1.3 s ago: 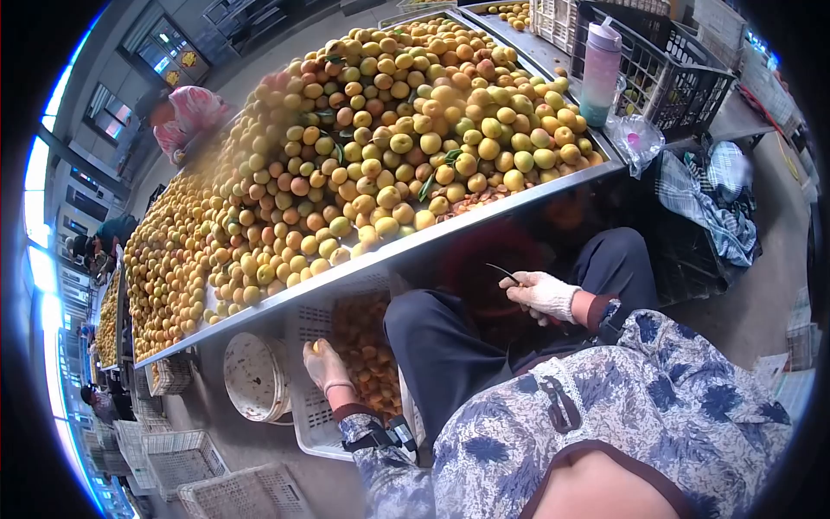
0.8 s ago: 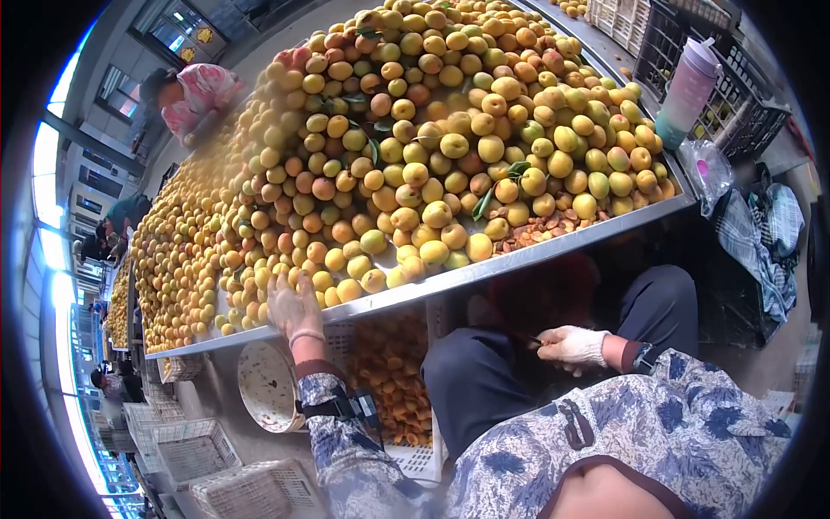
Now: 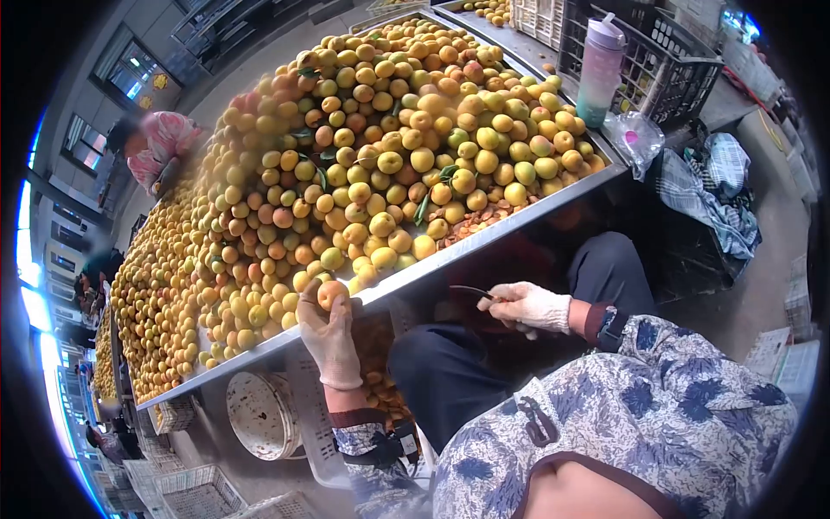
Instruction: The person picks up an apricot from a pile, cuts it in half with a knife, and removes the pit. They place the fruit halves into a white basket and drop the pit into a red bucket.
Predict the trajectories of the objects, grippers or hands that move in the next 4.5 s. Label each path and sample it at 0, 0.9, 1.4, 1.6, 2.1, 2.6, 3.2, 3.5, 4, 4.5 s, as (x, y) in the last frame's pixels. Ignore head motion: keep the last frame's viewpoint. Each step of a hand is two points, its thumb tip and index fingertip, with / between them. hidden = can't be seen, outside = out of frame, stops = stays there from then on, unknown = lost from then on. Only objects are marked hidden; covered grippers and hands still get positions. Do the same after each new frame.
small curved knife: (485, 296) (511, 266) (502, 283) (500, 291) (506, 302) (495, 285) (506, 284) (491, 290) (491, 297) (495, 303)
whole orange-yellow apricot: (332, 295) (507, 298) (519, 313) (521, 322) (497, 328) (476, 291) (503, 295) (480, 299) (478, 300) (488, 301)
left hand: (340, 294)/(318, 278) (493, 296)/(508, 278) (503, 307)/(516, 291) (514, 314)/(511, 301) (497, 311)/(492, 306) (443, 287)/(476, 262) (521, 294)/(495, 262) (494, 300)/(472, 279) (486, 299)/(482, 280) (471, 301)/(489, 286)
right hand: (493, 311)/(484, 310) (532, 303)/(526, 242) (531, 322)/(525, 257) (519, 327)/(518, 278) (522, 367)/(515, 354) (514, 316)/(510, 276) (515, 309)/(504, 285) (497, 321)/(491, 286) (502, 327)/(495, 286) (513, 323)/(507, 278)

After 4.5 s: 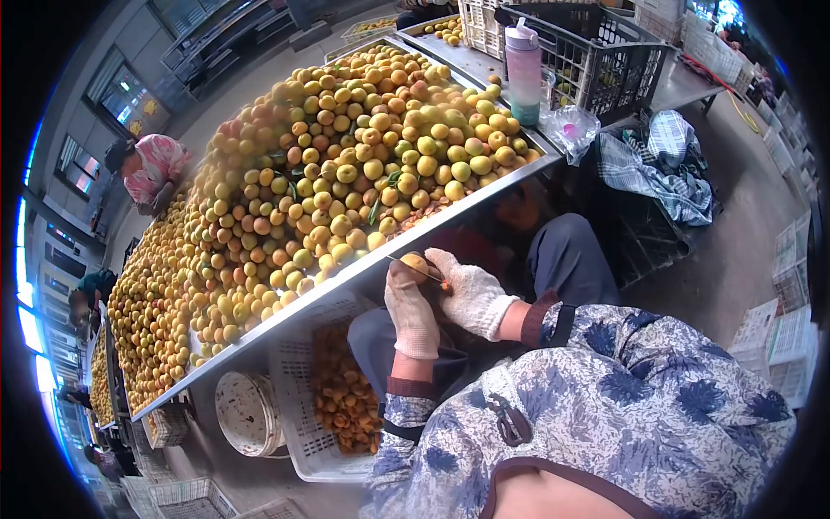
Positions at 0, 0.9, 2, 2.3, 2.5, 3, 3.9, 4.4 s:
small curved knife: (423, 274) (436, 284) (441, 277) (432, 281) (440, 290) (437, 292) (447, 282) (448, 294)
whole orange-yellow apricot: (412, 269) (433, 276) (446, 275) (444, 276) (453, 285) (450, 283) (446, 275) (451, 291)
left hand: (392, 265)/(417, 259) (447, 276)/(438, 264) (443, 265)/(445, 260) (460, 276)/(451, 263) (466, 284)/(460, 271) (468, 284)/(454, 264) (449, 267)/(452, 273) (457, 293)/(455, 274)
right hand: (441, 290)/(432, 252) (446, 287)/(440, 265) (460, 287)/(455, 272) (462, 289)/(461, 281) (466, 299)/(463, 290) (464, 304)/(458, 299) (466, 293)/(462, 273) (467, 305)/(457, 292)

